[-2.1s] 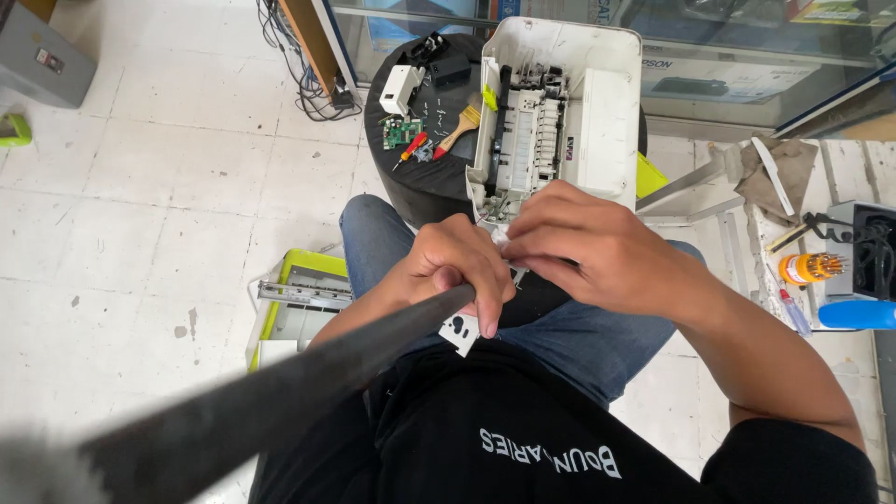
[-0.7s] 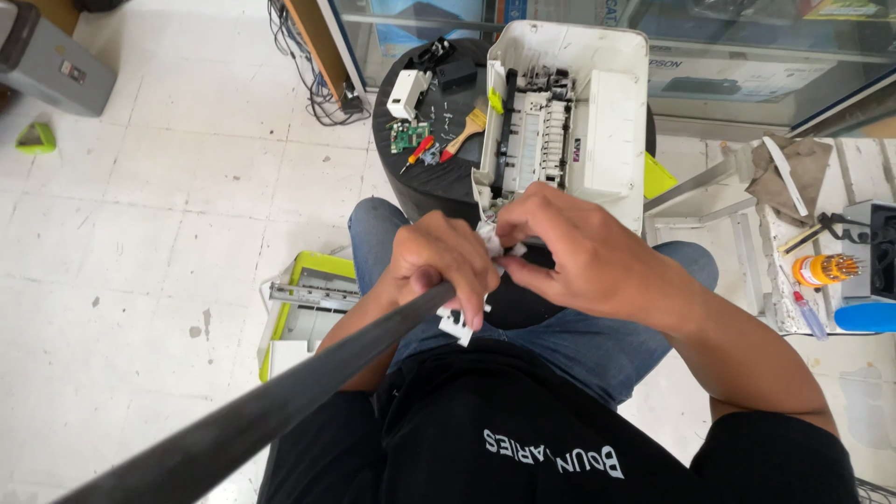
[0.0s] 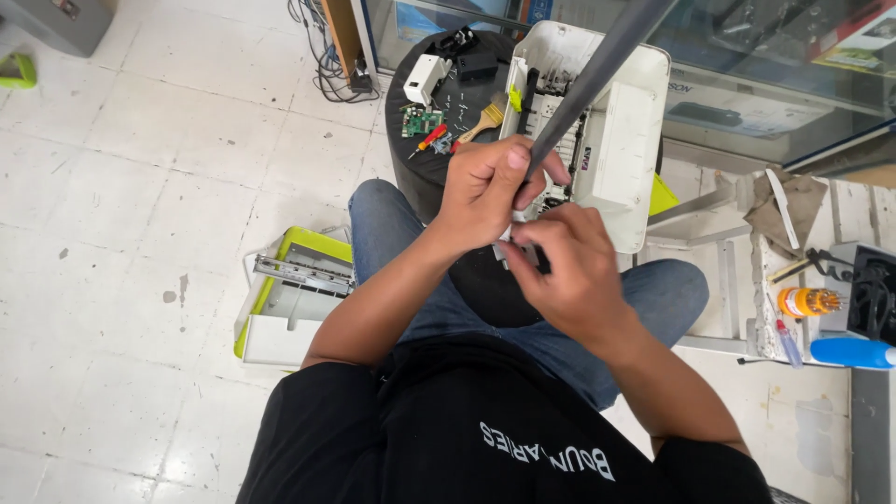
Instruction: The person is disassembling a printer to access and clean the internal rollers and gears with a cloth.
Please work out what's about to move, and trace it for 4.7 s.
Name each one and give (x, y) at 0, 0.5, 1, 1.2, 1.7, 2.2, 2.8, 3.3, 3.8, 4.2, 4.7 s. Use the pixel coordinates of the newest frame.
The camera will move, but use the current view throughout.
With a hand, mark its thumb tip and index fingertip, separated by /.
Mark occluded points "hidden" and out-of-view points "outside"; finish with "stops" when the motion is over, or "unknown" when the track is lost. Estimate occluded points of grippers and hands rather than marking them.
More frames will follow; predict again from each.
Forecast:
long dark roller shaft with metal gear bracket: (588, 87) (386, 56) (392, 141) (427, 80) (493, 115) (560, 134) (611, 113) (601, 39) (580, 86) (559, 107) (566, 93)
small crumpled white cloth: (505, 235) (577, 221) (511, 192) (582, 191) (829, 350) (807, 333) stops
open white printer chassis: (581, 137) (581, 137) (581, 137) (581, 137) (581, 137) (581, 137) (581, 137) (592, 82) (579, 119) (576, 109) (581, 102)
left hand: (523, 144)/(563, 177) (416, 112)/(448, 159) (511, 227)/(510, 288) (469, 170)/(515, 211) (487, 175)/(522, 185) (538, 148)/(563, 157) (553, 104)/(551, 103) (513, 82)/(505, 57) (491, 122)/(490, 111) (496, 119)/(496, 104) (552, 164)/(553, 142)
right hand: (506, 233)/(520, 236) (582, 234)/(625, 229) (528, 193)/(539, 167) (602, 196)/(616, 174) (835, 344)/(863, 338) (617, 232)/(587, 211) (609, 189)/(613, 183) (599, 127)/(589, 121) (573, 162)/(563, 153) (573, 171)/(575, 158) (581, 138)/(591, 114)

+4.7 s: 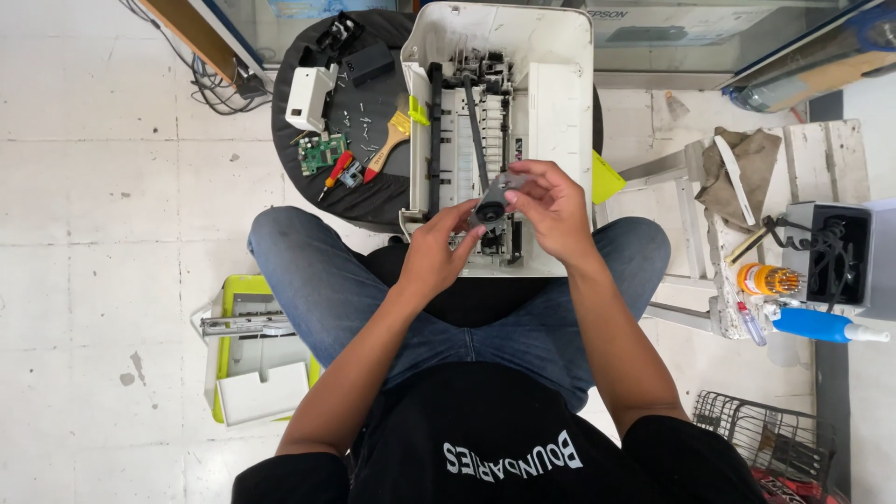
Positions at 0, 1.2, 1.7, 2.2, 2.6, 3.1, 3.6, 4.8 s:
long dark roller shaft with metal gear bracket: (477, 144) (468, 145) (478, 153) (485, 155) (498, 152) (504, 153) (498, 141) (491, 152)
left hand: (481, 230)/(476, 203) (463, 209)/(453, 185) (457, 234)/(456, 213) (324, 222)/(322, 210) (425, 268)/(402, 257) (447, 245)/(446, 240) (489, 216)/(493, 214) (440, 240)/(444, 241)
right hand: (506, 196)/(511, 165) (491, 216)/(488, 200) (498, 231)/(488, 221) (508, 237)/(496, 230) (529, 228)/(520, 221) (528, 240)/(521, 228) (482, 230)/(489, 185) (466, 149)/(471, 140)

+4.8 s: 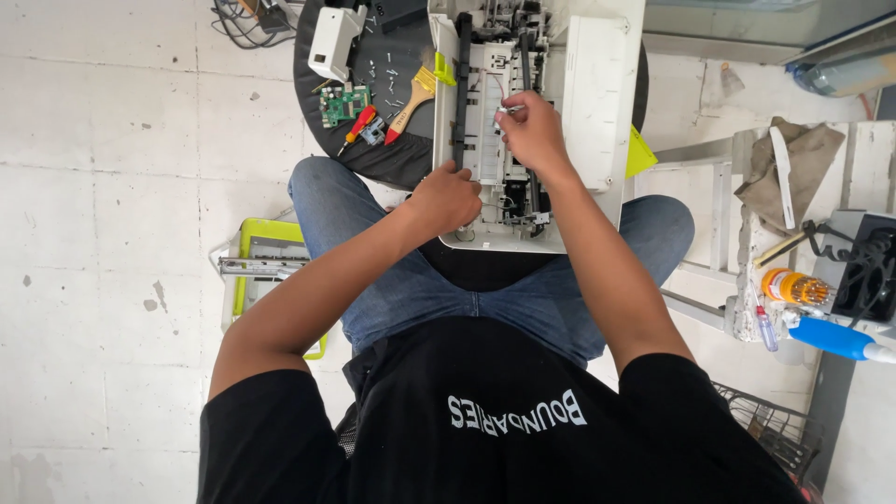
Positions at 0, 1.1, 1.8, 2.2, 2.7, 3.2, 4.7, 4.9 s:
small silver motor with wires: hidden hidden hidden hidden hidden (476, 207) (475, 167) hidden
left hand: (460, 208)/(464, 209) (431, 191)/(424, 176) (420, 213)/(412, 196) (425, 236)/(420, 216) (425, 236)/(421, 216) (430, 228)/(424, 210) (450, 186)/(451, 171) (485, 164)/(487, 153)
right hand: (498, 114)/(505, 104) (474, 223)/(474, 211) (467, 213)/(462, 213) (451, 215)/(458, 213) (463, 212)/(475, 215) (492, 210)/(490, 197) (537, 198)/(544, 192) (534, 217)/(544, 202)

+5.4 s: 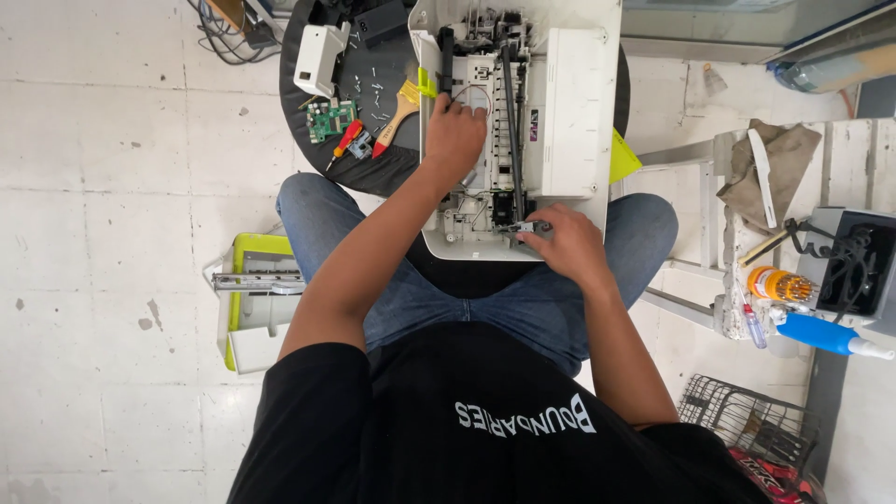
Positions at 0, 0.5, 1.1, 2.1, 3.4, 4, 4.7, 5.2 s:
long dark roller shaft with metal gear bracket: (512, 140) (537, 123) (517, 118) (517, 123) (509, 126) stops
small silver motor with wires: (478, 133) (489, 135) (484, 164) (488, 180) (507, 188) (502, 195) (514, 201) (524, 195)
left hand: (467, 135)/(472, 127) (488, 132)/(487, 120) (485, 144)/(489, 159) (493, 159)/(486, 176) (507, 181)/(503, 178) (504, 190)/(496, 186) (522, 199)/(510, 189) (530, 184)/(518, 179)
right hand: (522, 233)/(529, 221) (581, 191)/(577, 184) (567, 176)/(557, 170) (532, 203)/(544, 179) (507, 223)/(511, 209) (506, 226)/(507, 212) (515, 220)/(529, 191) (533, 207)/(540, 197)

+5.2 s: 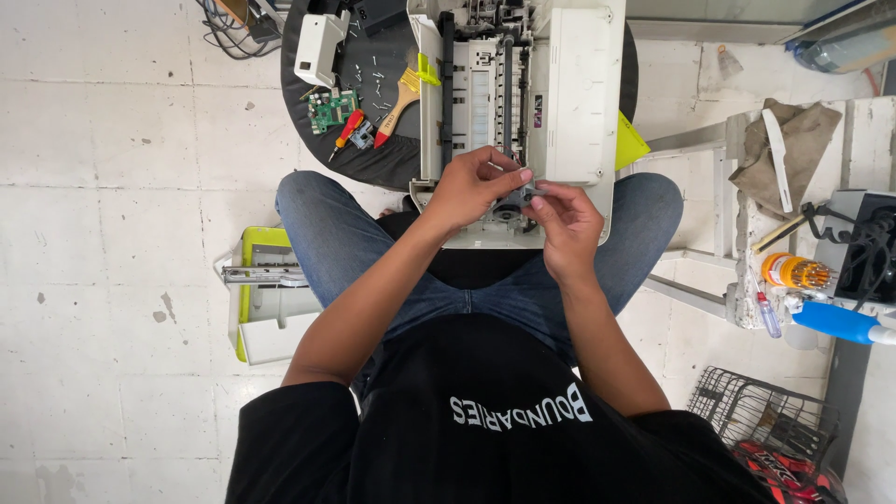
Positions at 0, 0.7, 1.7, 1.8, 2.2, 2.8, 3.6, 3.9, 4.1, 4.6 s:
long dark roller shaft with metal gear bracket: (507, 120) (511, 115) (516, 103) (518, 103) (519, 104) (518, 110) stops
small silver motor with wires: (525, 185) (525, 171) (542, 155) (545, 154) (539, 155) stops
left hand: (531, 174)/(519, 169) (525, 159)/(521, 157) (544, 147)/(536, 142) (547, 146)/(540, 141) (544, 145)/(535, 145) (538, 149)/(534, 147) (552, 152)/(546, 149) (544, 148)/(540, 146) stops
right hand: (535, 197)/(543, 187) (548, 186)/(550, 176) (550, 172)/(555, 151) (551, 171)/(553, 152) (547, 171)/(548, 158) (546, 173)/(542, 163) (570, 173)/(558, 161) (560, 176)/(550, 162) stops

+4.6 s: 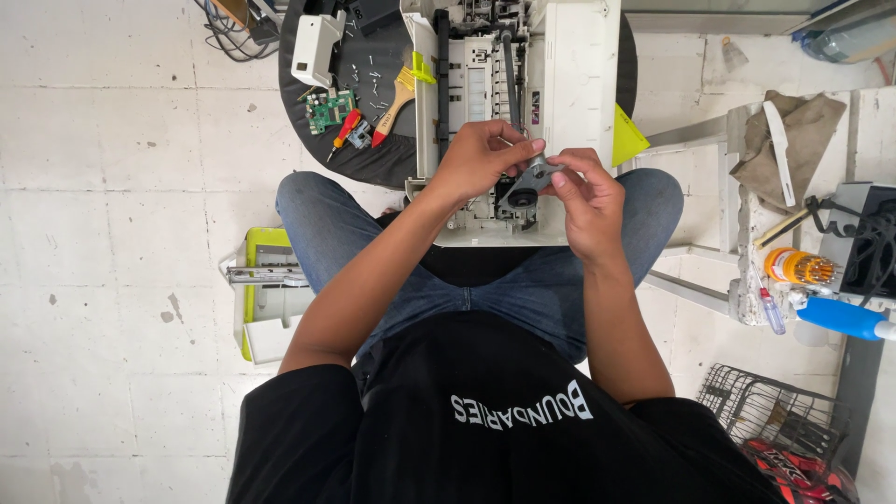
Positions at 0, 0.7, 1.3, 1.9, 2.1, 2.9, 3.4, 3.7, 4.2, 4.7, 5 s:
long dark roller shaft with metal gear bracket: (514, 109) (512, 110) (513, 108) (511, 109) (511, 109) (523, 117) (532, 114) (532, 115) (524, 116) (510, 119) (504, 120)
small silver motor with wires: (536, 160) (536, 157) (533, 159) (529, 159) (529, 157) (490, 136) (472, 127) stops
small silver motor with wires: hidden hidden hidden hidden hidden (471, 165) (485, 147) (496, 133) (471, 153) (484, 181) (493, 184)
left hand: (539, 146)/(530, 148) (539, 143)/(529, 149) (536, 148)/(528, 149) (533, 146)/(526, 147) (532, 147)/(527, 146) (463, 125)/(475, 118) (466, 159)/(468, 160) (505, 146)/(506, 114) (488, 174)/(470, 139) (492, 184)/(490, 169) (487, 181)/(495, 169)
right hand: (557, 171)/(551, 159) (553, 169)/(547, 158) (555, 169)/(548, 158) (552, 171)/(545, 161) (550, 172)/(543, 162) (583, 177)/(579, 170) (608, 163)/(604, 153) (615, 166)/(612, 156) (597, 166)/(601, 152) (550, 175)/(555, 161) (531, 180)/(536, 170)

